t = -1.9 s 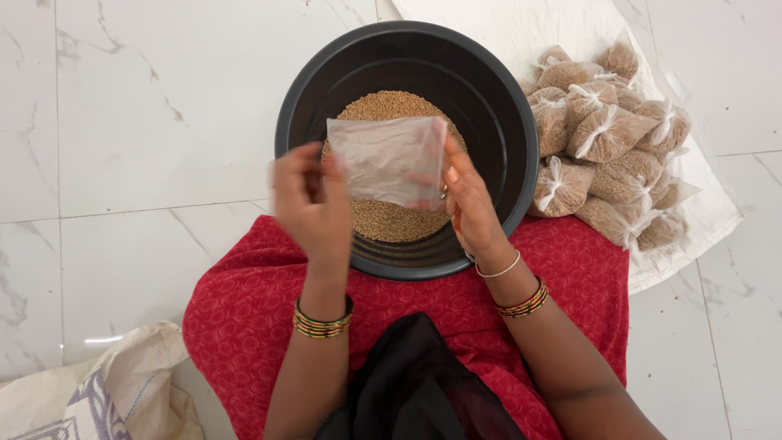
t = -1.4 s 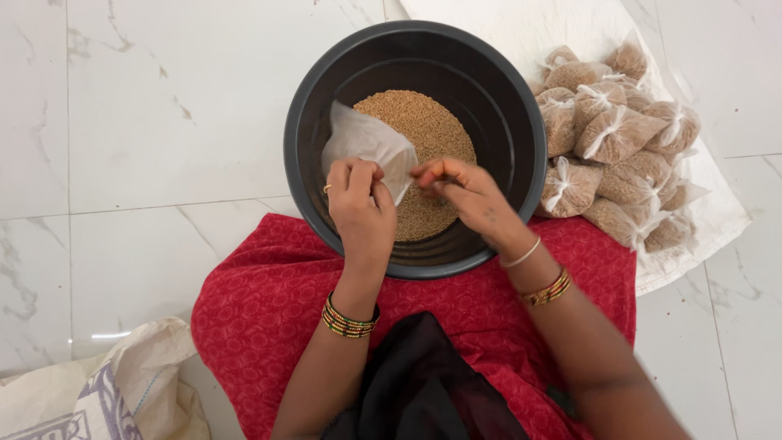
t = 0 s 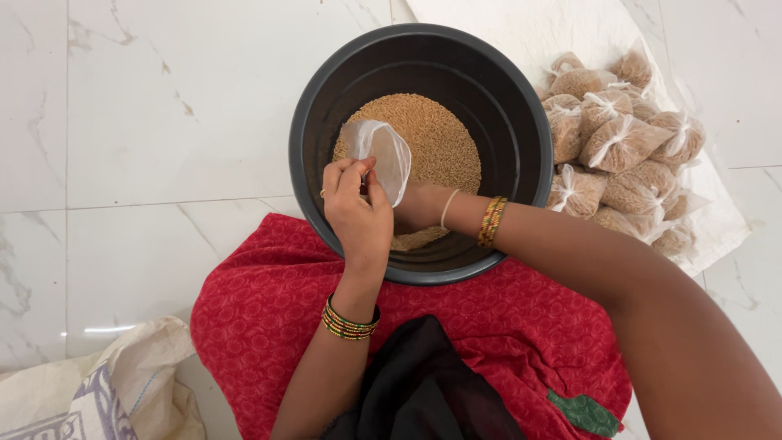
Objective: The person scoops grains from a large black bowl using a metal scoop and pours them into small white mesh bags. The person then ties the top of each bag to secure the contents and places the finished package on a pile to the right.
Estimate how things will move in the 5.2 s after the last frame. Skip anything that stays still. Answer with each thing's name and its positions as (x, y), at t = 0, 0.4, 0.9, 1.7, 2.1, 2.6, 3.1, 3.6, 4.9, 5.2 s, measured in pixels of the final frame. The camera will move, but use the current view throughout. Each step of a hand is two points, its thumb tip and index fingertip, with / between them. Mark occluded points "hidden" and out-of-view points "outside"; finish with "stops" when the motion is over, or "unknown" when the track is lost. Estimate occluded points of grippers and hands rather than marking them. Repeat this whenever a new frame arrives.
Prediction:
white mesh bag: (379, 156) (371, 146) (416, 158) (394, 159) (361, 150) (360, 151) (402, 164) (404, 176) (447, 187) (449, 190)
small metal scoop cup: hidden (423, 205) (450, 178) (461, 142) (428, 171) (398, 198) (449, 176) (419, 177) hidden (453, 172)
left hand: (371, 175)/(370, 161) (375, 179)/(364, 146) (411, 197)/(422, 157) (377, 180)/(371, 140) (360, 173)/(333, 134) (359, 172)/(327, 134) (384, 180)/(385, 137) (399, 188)/(406, 144) (425, 204)/(435, 191) (436, 210)/(429, 198)
right hand: (385, 226)/(376, 215) (443, 224)/(446, 216) (448, 201)/(461, 161) (459, 164)/(454, 128) (434, 179)/(425, 175) (399, 216)/(391, 206) (453, 204)/(467, 189) (430, 179)/(409, 153) (461, 178)/(451, 169) (466, 181)/(469, 178)

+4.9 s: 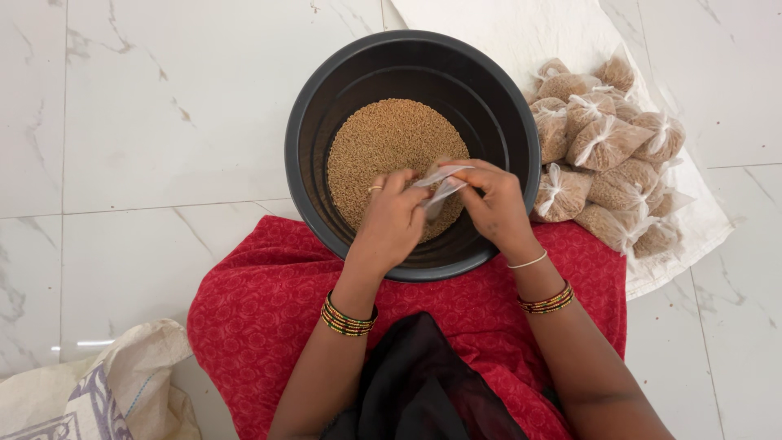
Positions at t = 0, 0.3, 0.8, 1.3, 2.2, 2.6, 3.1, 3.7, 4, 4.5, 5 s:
white mesh bag: (440, 189) (443, 192) (454, 207) (460, 210) (435, 197) (447, 215) (442, 226) (430, 222) (438, 212) (441, 218) (437, 211)
left hand: (419, 206)/(428, 194) (430, 212)/(422, 200) (421, 196)/(427, 196) (427, 207)/(441, 181) (407, 189)/(400, 189) (439, 206)/(432, 203) (428, 186)/(420, 188) (420, 188)/(418, 193) (429, 205)/(424, 185) (423, 203)/(423, 189) (437, 200)/(438, 179)
right hand: (453, 181)/(444, 172) (458, 183)/(461, 180) (480, 172)/(482, 164) (490, 190)/(484, 178) (466, 177)/(461, 182) (437, 199)/(440, 204) (431, 216)/(449, 212) (430, 214)/(433, 195) (437, 205)/(439, 192) (444, 206)/(444, 220) (448, 198)/(432, 196)

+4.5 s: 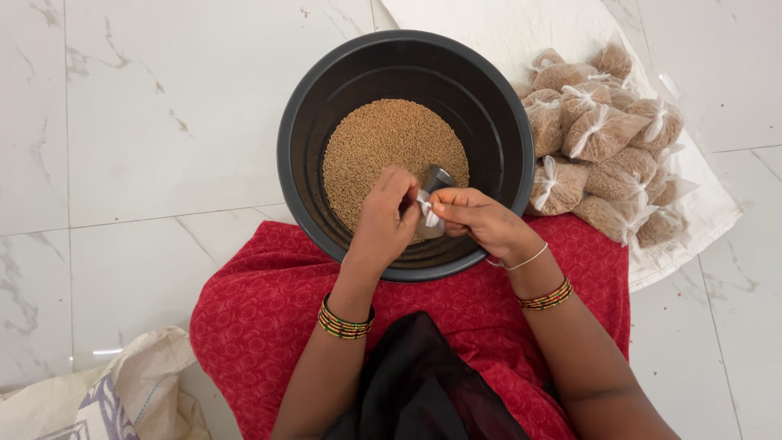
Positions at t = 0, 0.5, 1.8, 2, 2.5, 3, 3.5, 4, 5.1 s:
white mesh bag: (428, 218) (422, 211) (421, 210) (423, 226) (616, 121) (610, 145) stops
left hand: (413, 202)/(412, 190) (426, 199)/(425, 178) (413, 187)/(403, 190) (419, 193)/(410, 190) (388, 169)/(386, 167) (343, 166)/(350, 163) (333, 171)/(343, 167) (328, 169)/(339, 167) (322, 214)/(306, 207)
right hand: (435, 205)/(436, 219) (438, 196)/(422, 195) (414, 205)/(423, 181) (419, 204)/(418, 194) (590, 157)/(615, 127) (466, 260)/(462, 245) (353, 277)/(339, 266) (359, 282)/(351, 256) (380, 318)/(385, 275)

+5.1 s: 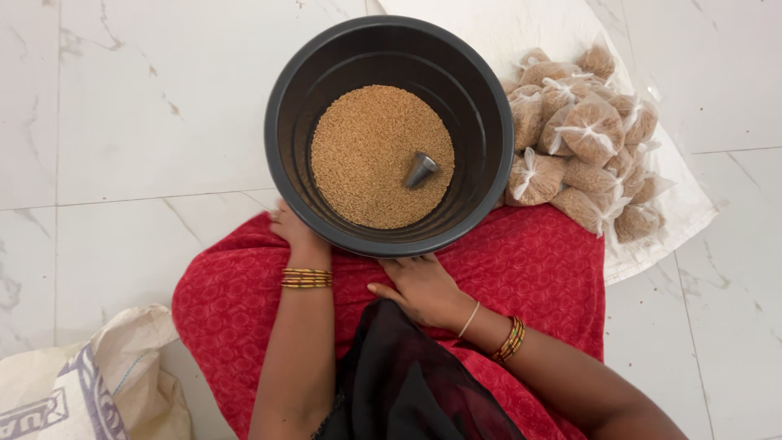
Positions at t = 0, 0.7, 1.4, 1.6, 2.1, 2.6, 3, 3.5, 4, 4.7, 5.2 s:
white mesh bag: hidden (449, 256) (396, 162) (406, 150) (380, 138) (388, 144) (388, 141) (369, 147) (368, 139) (364, 147) (364, 148)
left hand: (318, 193)/(303, 187) (404, 226)/(406, 204) (381, 222)/(360, 218) (398, 154)/(387, 140) (328, 124)/(336, 129) (336, 129)/(338, 135) (357, 137)/(338, 138) (335, 129)/(322, 131) (331, 143)/(328, 139) (367, 151)/(338, 129) (340, 156)/(321, 136)
right hand: (370, 288)/(377, 249) (459, 291)/(457, 274) (401, 153)/(390, 145) (397, 160)/(398, 140) (439, 139)/(443, 129) (438, 143)/(451, 137) (440, 144)/(437, 136) (403, 172)/(379, 135) (382, 180)/(393, 118) (384, 196)/(398, 135) (431, 148)/(431, 133)

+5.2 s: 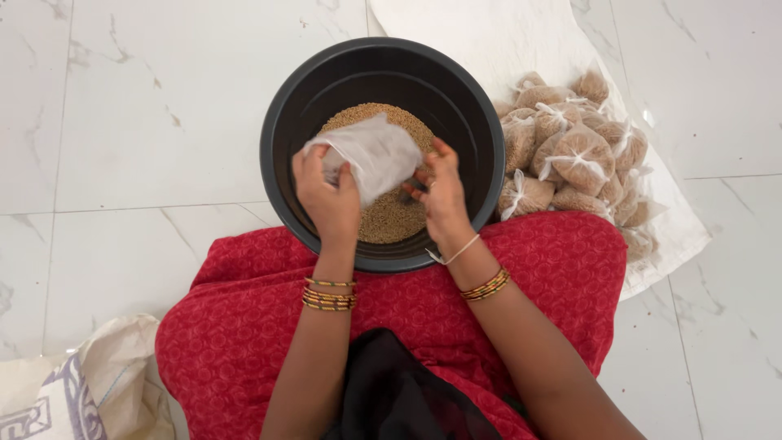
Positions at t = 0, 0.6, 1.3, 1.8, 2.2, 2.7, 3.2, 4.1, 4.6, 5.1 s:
small metal scoop cup: (407, 196) (409, 184) (407, 176) (407, 181) (406, 173) (401, 196) (388, 182) (368, 174) (416, 149) (406, 163)
white mesh bag: (369, 156) (317, 129) (275, 143) (250, 151) (262, 203) (238, 162) (308, 96) (332, 135) (356, 125) (382, 143)
large black bowl of grain: (382, 155) (382, 155) (386, 152) (384, 138) (390, 132) stops
left hand: (345, 163)/(328, 144) (315, 165)/(291, 148) (332, 232)/(318, 214) (280, 174)/(275, 157) (285, 223)/(272, 225) (245, 178)/(210, 153) (321, 153)/(328, 123) (323, 147)/(319, 130) (357, 163)/(363, 124) (374, 190)/(388, 139)
right hand: (433, 158)/(432, 144) (406, 176)/(417, 172) (403, 188)/(410, 181) (409, 187)/(417, 175) (401, 192)/(409, 186) (404, 200)/(411, 188) (393, 202)/(398, 187) (371, 196)/(372, 187) (419, 179)/(431, 167) (400, 188)/(401, 151)

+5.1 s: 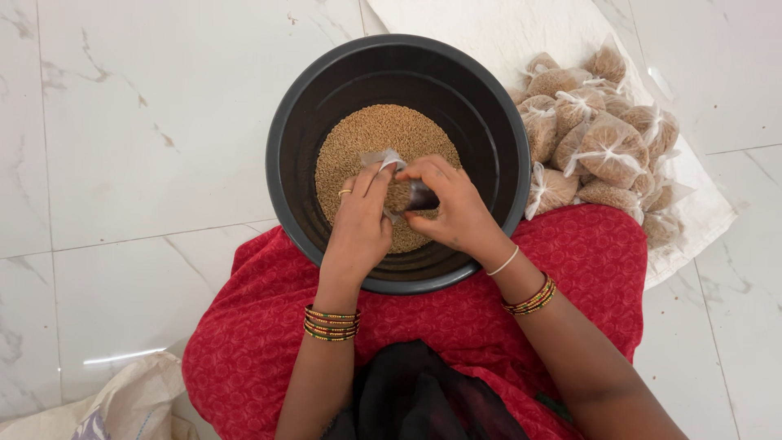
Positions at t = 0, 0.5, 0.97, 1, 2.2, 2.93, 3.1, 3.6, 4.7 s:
small metal scoop cup: (413, 194) (393, 190) (403, 171) (404, 175) (406, 197) (389, 201) (401, 191) hidden (398, 222)
white mesh bag: (384, 171) (375, 179) (328, 174) (328, 174) (344, 176) (383, 192) (382, 199) (389, 203) (387, 208)
left hand: (380, 220)/(390, 165) (366, 209)/(365, 159) (328, 196)/(300, 150) (328, 196)/(300, 149) (336, 198)/(320, 154) (367, 217)/(377, 170) (365, 216)/(375, 167) (366, 215)/(386, 176) (370, 195)/(371, 206)
right hand: (408, 217)/(405, 179) (403, 202)/(380, 169) (408, 179)/(407, 168) (407, 181)/(409, 171) (406, 224)/(419, 207) (404, 214)/(379, 198) (408, 210)/(402, 173) (417, 216)/(391, 187) (403, 209)/(407, 198)

